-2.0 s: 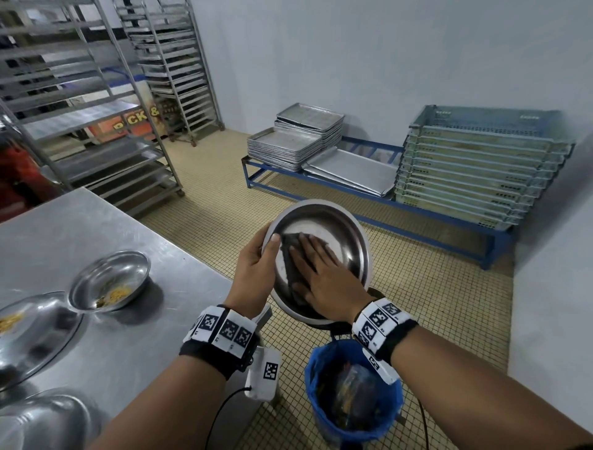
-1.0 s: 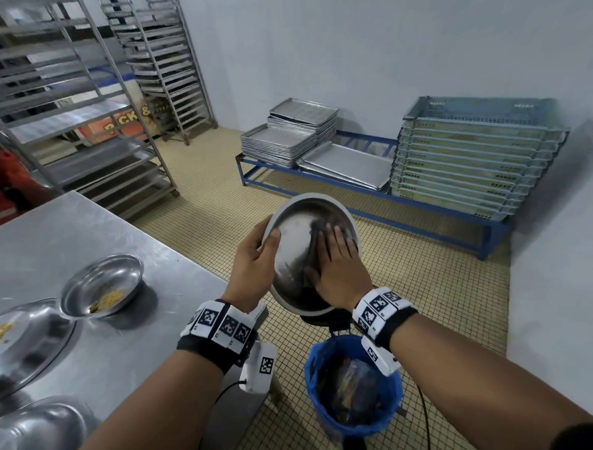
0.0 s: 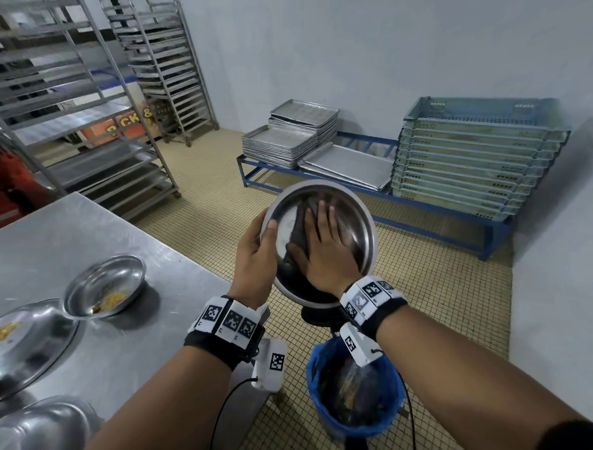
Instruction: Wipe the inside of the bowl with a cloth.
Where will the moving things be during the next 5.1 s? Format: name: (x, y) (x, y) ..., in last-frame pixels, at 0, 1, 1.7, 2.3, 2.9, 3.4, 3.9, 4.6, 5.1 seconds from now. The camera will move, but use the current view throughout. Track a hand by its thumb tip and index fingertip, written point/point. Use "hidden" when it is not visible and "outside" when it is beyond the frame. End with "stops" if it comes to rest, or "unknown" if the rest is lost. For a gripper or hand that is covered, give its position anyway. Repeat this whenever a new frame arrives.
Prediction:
shallow stainless steel bowl: (319, 243) (302, 245) (284, 241) (304, 252) (299, 261) (299, 255) (307, 256) (294, 277) (307, 264)
dark grey cloth: (299, 232) (266, 259) (304, 255) (299, 229) (320, 225) (326, 224) (333, 224) (320, 240) (339, 234)
left hand: (273, 221)/(281, 208) (252, 226)/(260, 214) (242, 220)/(249, 210) (260, 225)/(269, 213) (254, 231)/(264, 219) (254, 228)/(263, 215) (264, 230)/(269, 216) (265, 230)/(272, 223) (267, 224)/(273, 215)
right hand: (291, 243)/(309, 208) (273, 279)/(259, 249) (304, 270)/(307, 243) (296, 246)/(303, 211) (321, 211)/(329, 207) (329, 209)/(328, 205) (331, 203)/(331, 198) (319, 223)/(320, 216) (337, 212)/(337, 205)

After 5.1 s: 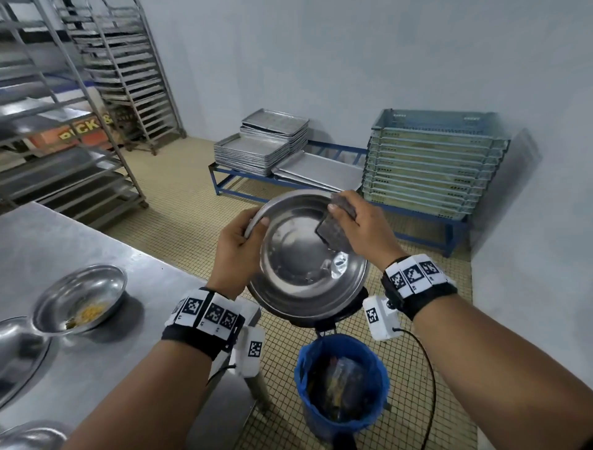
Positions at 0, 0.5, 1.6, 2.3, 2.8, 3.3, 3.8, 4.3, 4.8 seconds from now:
shallow stainless steel bowl: (307, 255) (345, 240) (340, 238) (331, 235) (329, 239) (330, 237) (325, 237) (330, 238) (332, 241)
dark grey cloth: (334, 226) (361, 207) (359, 207) (355, 208) (349, 211) (352, 210) (348, 207) (349, 203) (348, 199)
left hand: (267, 219)/(273, 211) (315, 200)/(320, 194) (302, 203)/(308, 194) (289, 208)/(292, 197) (294, 203)/(302, 195) (287, 207)/(293, 200) (288, 203)/(294, 194) (292, 204)/(298, 195) (298, 205)/(304, 196)
right hand: (332, 206)/(331, 200) (356, 188)/(352, 184) (362, 185)/(361, 189) (356, 188)/(356, 187) (352, 193)/(352, 192) (353, 191)/(353, 192) (344, 200)/(346, 188) (344, 194)/(347, 184) (343, 193)/(343, 186)

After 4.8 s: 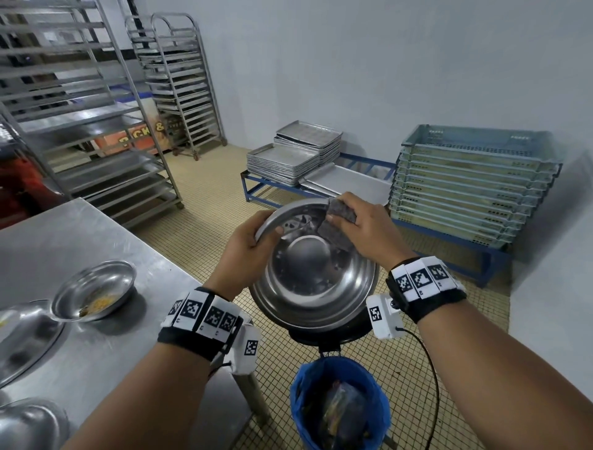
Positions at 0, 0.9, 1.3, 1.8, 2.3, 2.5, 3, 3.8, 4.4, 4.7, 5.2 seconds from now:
shallow stainless steel bowl: (313, 264) (310, 246) (311, 251) (315, 248) (317, 246) (314, 236) (316, 229) (324, 245) (326, 236) (311, 228) (324, 250)
dark grey cloth: (335, 222) (344, 217) (338, 212) (342, 212) (345, 210) (349, 211) (356, 215) (357, 217) (358, 205) (358, 227) (350, 212)
left hand: (279, 224)/(286, 215) (265, 218)/(272, 209) (269, 212)/(277, 202) (271, 212)/(281, 199) (276, 210)/(289, 197) (266, 205)/(275, 195) (270, 205)/(276, 196) (285, 208)/(296, 197) (285, 214)/(293, 209) (270, 212)/(282, 206) (282, 217)/(292, 206)
right hand: (330, 215)/(332, 207) (340, 206)/(344, 199) (334, 203)/(337, 192) (338, 201)/(343, 191) (341, 200)/(344, 191) (348, 197)/(351, 192) (357, 198)/(361, 199) (353, 205)/(360, 204) (353, 194)/(358, 187) (359, 212)/(365, 213) (343, 201)/(344, 191)

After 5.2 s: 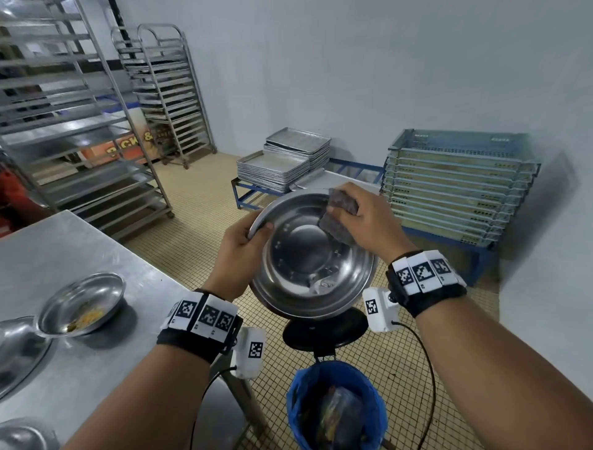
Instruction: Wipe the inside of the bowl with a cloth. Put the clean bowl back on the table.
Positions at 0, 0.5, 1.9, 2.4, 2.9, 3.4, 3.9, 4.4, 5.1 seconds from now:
shallow stainless steel bowl: (312, 254) (314, 256) (309, 252) (303, 256) (278, 260) (183, 322) (118, 374) (118, 370) (122, 365)
dark grey cloth: (336, 216) (331, 211) (340, 220) (346, 249) (320, 250) (229, 299) (163, 339) (163, 325) (152, 316)
left hand: (271, 223)/(280, 212) (271, 228)/(283, 221) (268, 223)/(274, 209) (261, 232)/(267, 217) (229, 245)/(235, 238) (115, 333)/(123, 324) (51, 404)/(61, 392) (68, 397)/(71, 390) (66, 395)/(66, 392)
right hand: (330, 206)/(331, 196) (323, 205)/(323, 194) (336, 209)/(339, 202) (345, 238)/(349, 234) (320, 235)/(321, 236) (227, 285)/(228, 284) (155, 325)/(161, 328) (156, 327)/(159, 321) (147, 316)/(146, 312)

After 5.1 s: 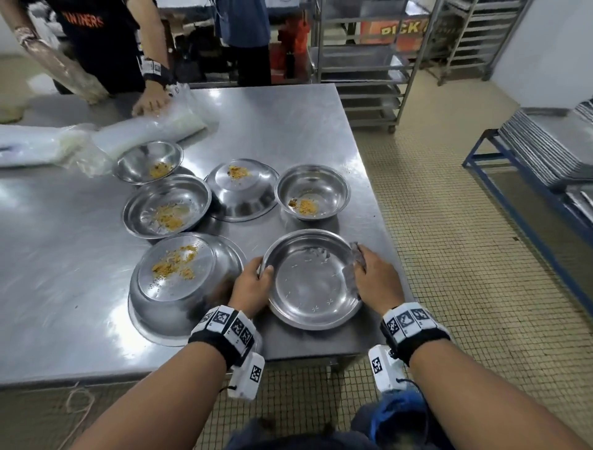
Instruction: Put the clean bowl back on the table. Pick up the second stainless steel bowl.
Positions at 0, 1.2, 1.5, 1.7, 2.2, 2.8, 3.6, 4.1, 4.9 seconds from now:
dark grey cloth: (357, 257) (216, 248) (220, 251) (222, 254) (215, 260) (218, 254) (386, 309) outside outside
large deep stainless steel bowl: (183, 282) (190, 285) (190, 287) (188, 288) (179, 295) (172, 292) (302, 314) (427, 434) outside
left hand: (270, 266)/(269, 260) (125, 276)/(127, 278) (127, 270)/(128, 276) (123, 268)/(136, 284) (118, 268)/(133, 278) (107, 270)/(121, 270) (261, 280)/(263, 256) (412, 403)/(399, 365) (455, 435)/(435, 385)
right hand: (354, 256)/(353, 247) (212, 253)/(210, 254) (209, 256)/(220, 255) (212, 259)/(221, 256) (205, 265)/(213, 266) (214, 257)/(220, 252) (382, 310)/(370, 306) outside outside

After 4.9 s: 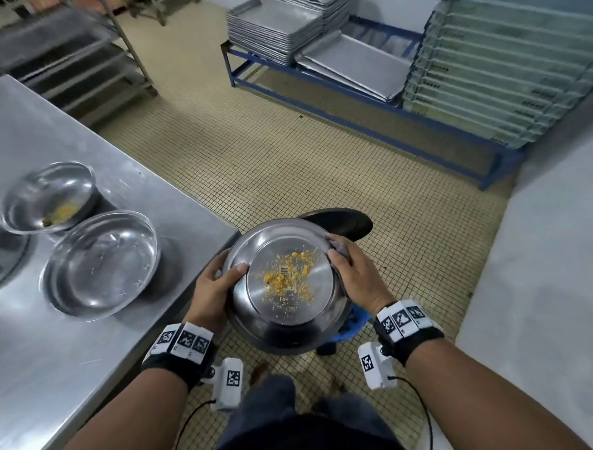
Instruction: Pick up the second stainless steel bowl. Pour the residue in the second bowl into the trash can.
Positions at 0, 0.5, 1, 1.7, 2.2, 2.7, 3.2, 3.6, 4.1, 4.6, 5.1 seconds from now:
dark grey cloth: (337, 248) (342, 254) (367, 267) (351, 275) (304, 261) (329, 240) (349, 241) (348, 252) (334, 253) (318, 252) (321, 251)
large deep stainless steel bowl: (287, 285) (287, 279) (295, 272) (292, 275) (293, 270) (298, 269) (302, 270) (305, 266) (303, 258) stops
left hand: (250, 264)/(242, 249) (264, 261)/(248, 245) (291, 250)/(254, 236) (293, 253)/(254, 241) (296, 250)/(257, 236) (303, 250)/(262, 233) (305, 254)/(265, 230) (308, 253)/(268, 226) (307, 240)/(269, 221) (303, 239)/(277, 227) (301, 236)/(275, 228)
right hand: (331, 249)/(325, 235) (339, 253)/(332, 252) (367, 255)/(360, 257) (347, 277)/(350, 266) (308, 274)/(308, 252) (330, 253)/(332, 234) (351, 244)/(351, 232) (350, 255)/(349, 242) (336, 258)/(338, 240) (323, 268)/(325, 244) (326, 268)/(330, 245)

